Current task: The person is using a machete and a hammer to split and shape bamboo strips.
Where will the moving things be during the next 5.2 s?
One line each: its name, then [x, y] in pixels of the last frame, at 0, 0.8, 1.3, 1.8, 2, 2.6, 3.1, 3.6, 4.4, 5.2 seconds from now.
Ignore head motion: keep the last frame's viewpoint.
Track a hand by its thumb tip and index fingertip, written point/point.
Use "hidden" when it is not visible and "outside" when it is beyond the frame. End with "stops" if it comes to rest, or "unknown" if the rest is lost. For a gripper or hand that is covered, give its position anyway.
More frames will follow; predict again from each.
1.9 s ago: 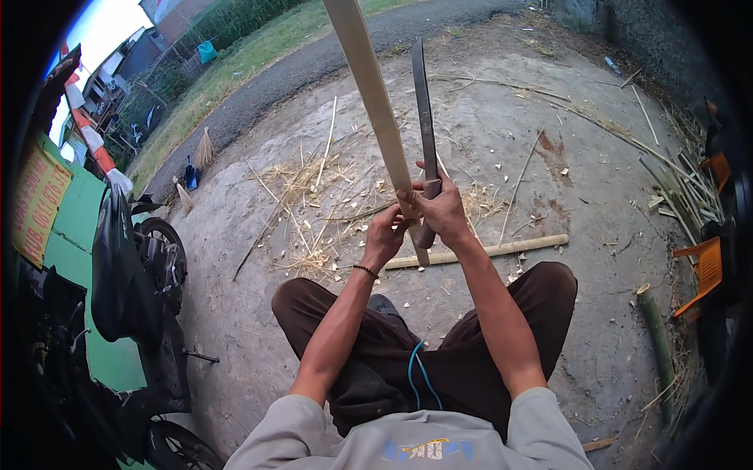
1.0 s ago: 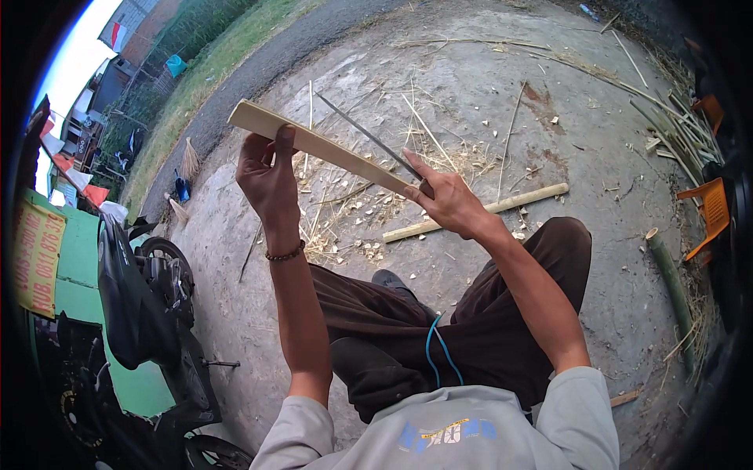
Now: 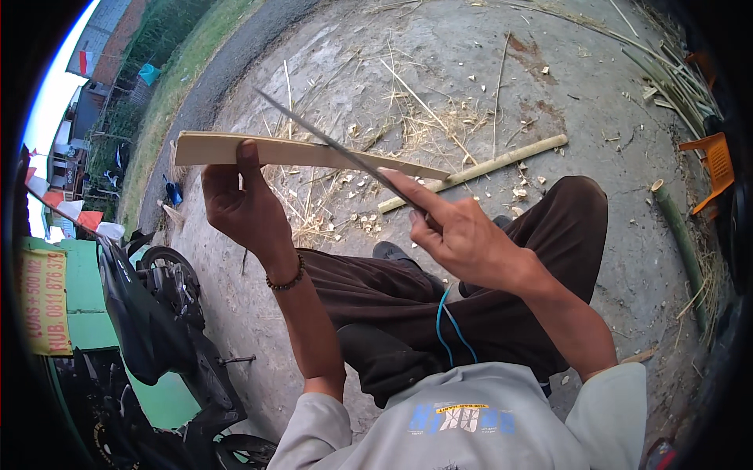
wide pale bamboo strip: [324, 156] [321, 171] [318, 175] [312, 189] [319, 181] [322, 177] [310, 178] stops
machete: [365, 167] [378, 176] [364, 174] [350, 188] [391, 178] [415, 181] [422, 187] [393, 174] [404, 170] [393, 175]
left hand: [250, 140]/[243, 145] [249, 167]/[240, 171] [242, 172]/[233, 177] [234, 191]/[222, 198] [236, 185]/[223, 193] [237, 179]/[224, 185] [235, 178]/[219, 182] [231, 186]/[217, 184] [225, 193]/[210, 191] [218, 190]/[202, 191]
right hand: [419, 213]/[398, 164] [412, 212]/[402, 178] [417, 223]/[406, 185] [397, 230]/[390, 200] [420, 215]/[417, 194] [424, 207]/[424, 192] [437, 210]/[439, 197] [430, 211]/[430, 199] [429, 201]/[433, 196] [430, 204]/[433, 199]

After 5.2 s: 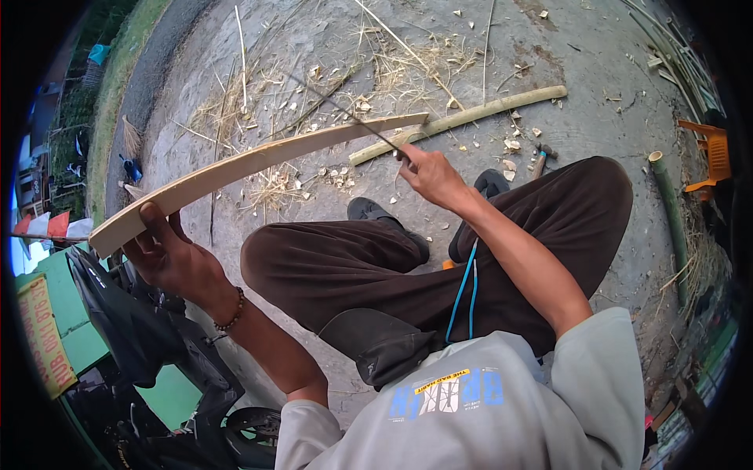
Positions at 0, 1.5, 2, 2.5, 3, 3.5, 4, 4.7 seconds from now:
wide pale bamboo strip: [265, 156] [281, 139] [277, 156] [284, 155] [259, 177] [214, 192] [211, 182] [197, 166]
machete: [367, 127] [439, 134] [448, 138] [442, 139] [460, 144] [424, 121] [355, 142] [374, 138]
left hand: [147, 205]/[134, 206] [151, 181]/[139, 183] [164, 200]/[146, 198] [164, 206]/[151, 206] [141, 243]/[139, 241] [131, 253]/[128, 256] [124, 235]/[115, 241] [119, 199]/[112, 198]
right hand: [414, 162]/[416, 155] [446, 155]/[451, 153] [457, 163]/[462, 158] [453, 164]/[458, 160] [471, 165]/[478, 165] [440, 149]/[447, 139] [378, 161]/[372, 142] [384, 152]/[384, 142]

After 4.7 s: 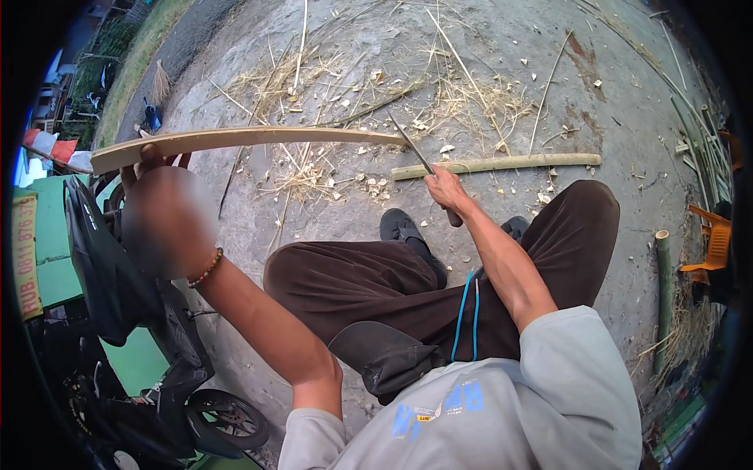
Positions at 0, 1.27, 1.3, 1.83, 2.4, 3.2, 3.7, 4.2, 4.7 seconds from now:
wide pale bamboo strip: [253, 136] [260, 143] [258, 141] [259, 134] [249, 147] [253, 147] [288, 144] [309, 133] [314, 129]
machete: [421, 159] [423, 163] [417, 161] [425, 146] [390, 156] [420, 162] [422, 161] [439, 170] [439, 170]
left hand: [150, 145]/[140, 141] [143, 165]/[137, 163] [144, 161]/[137, 160] [152, 141]/[148, 142] [146, 162]/[147, 162] [150, 163]/[148, 162] [152, 156]/[154, 161] [166, 127]/[180, 134] [182, 109]/[194, 119]
right hand: [428, 174]/[428, 165] [421, 172]/[422, 166] [416, 174]/[417, 166] [433, 165]/[436, 163] [410, 184]/[407, 165] [427, 184]/[431, 175] [437, 199]/[441, 167] [648, 280]/[646, 236] [588, 349]/[595, 336]

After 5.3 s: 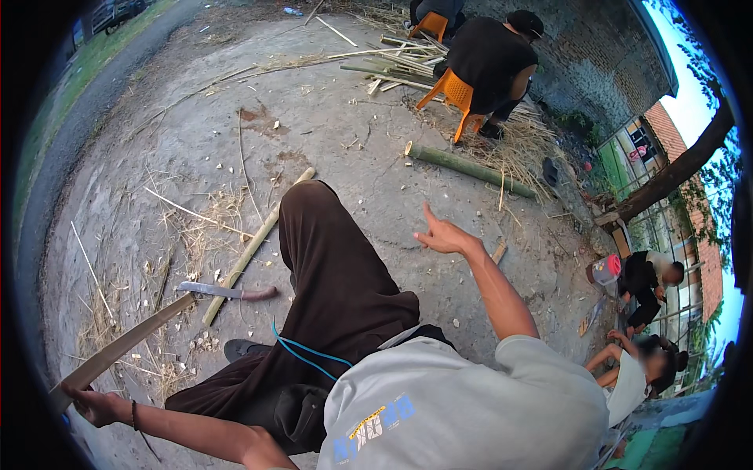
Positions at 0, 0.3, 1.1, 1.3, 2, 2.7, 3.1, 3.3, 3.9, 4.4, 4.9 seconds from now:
wide pale bamboo strip: [127, 341] [122, 342] [105, 371] [101, 367] [106, 359] [108, 360] [111, 366] [112, 366] [104, 350] [115, 370] [108, 363]
left hand: [66, 378]/[74, 382] [69, 375]/[75, 381] [74, 384]/[77, 388] [72, 380]/[76, 385] [74, 392]/[76, 396] [75, 397]/[77, 392] [77, 402]/[75, 386] [75, 398]/[75, 384] [68, 380]/[73, 376] [82, 415]/[92, 414] [76, 406]/[86, 405]
right hand: [417, 229]/[429, 200] [425, 117]/[451, 109] [252, 219]/[241, 207] [254, 216]/[243, 205] [255, 219]/[246, 207] [251, 219]/[244, 208] [249, 219]/[243, 208] [249, 220]/[242, 209] [250, 219]/[243, 208] [207, 278]/[207, 269] [252, 303]/[237, 282]

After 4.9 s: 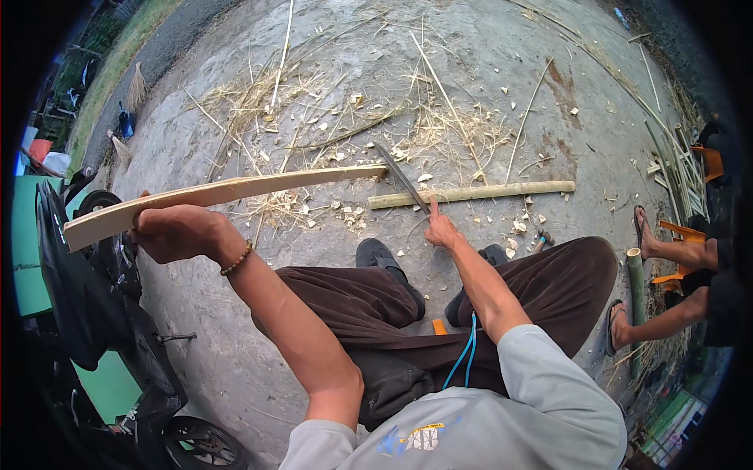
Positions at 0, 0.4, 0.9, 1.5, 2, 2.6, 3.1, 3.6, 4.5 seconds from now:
wide pale bamboo strip: [235, 188] [236, 187] [235, 183] [227, 198] [233, 207] [237, 205] [235, 201] [233, 196] [230, 204]
machete: [409, 187] [369, 159] [402, 187] [391, 189] [394, 187] [401, 192] [399, 194] [389, 165] [424, 197]
left hand: [131, 214]/[153, 211] [132, 213]/[156, 208] [132, 209]/[152, 204] [129, 225]/[150, 207] [127, 263]/[151, 219] [128, 251]/[148, 219] [131, 239]/[152, 217] [127, 232]/[146, 216] [123, 237]/[145, 207]
right hand: [425, 227]/[430, 197] [393, 191]/[396, 173] [413, 207]/[413, 192] [409, 213]/[410, 195] [413, 211]/[412, 194] [411, 216]/[416, 200] [415, 230]/[418, 212] [384, 184]/[393, 171] [378, 164]/[382, 163]

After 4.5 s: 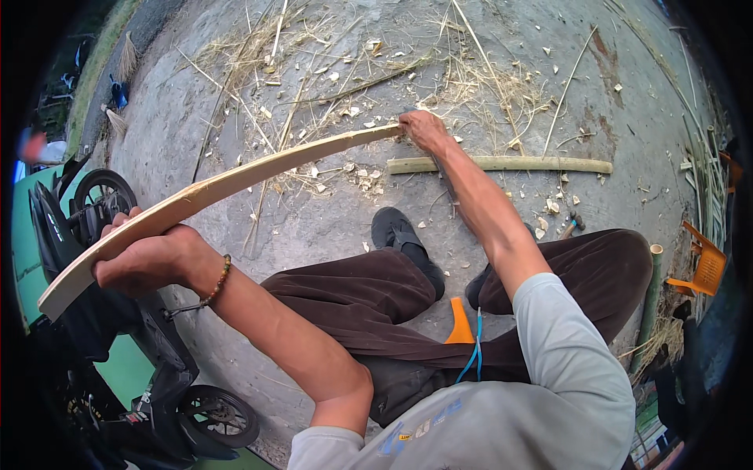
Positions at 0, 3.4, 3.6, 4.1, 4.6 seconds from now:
wide pale bamboo strip: [218, 187] [543, 176] [550, 167] [583, 187] [470, 149]
greenish split bamboo length: [502, 163] [627, 321] [607, 305] [605, 314] [605, 314]
right hand: [398, 121]/[403, 118] [618, 319]/[622, 319] [604, 306]/[605, 302] [593, 285]/[603, 274] [595, 263]/[592, 250]

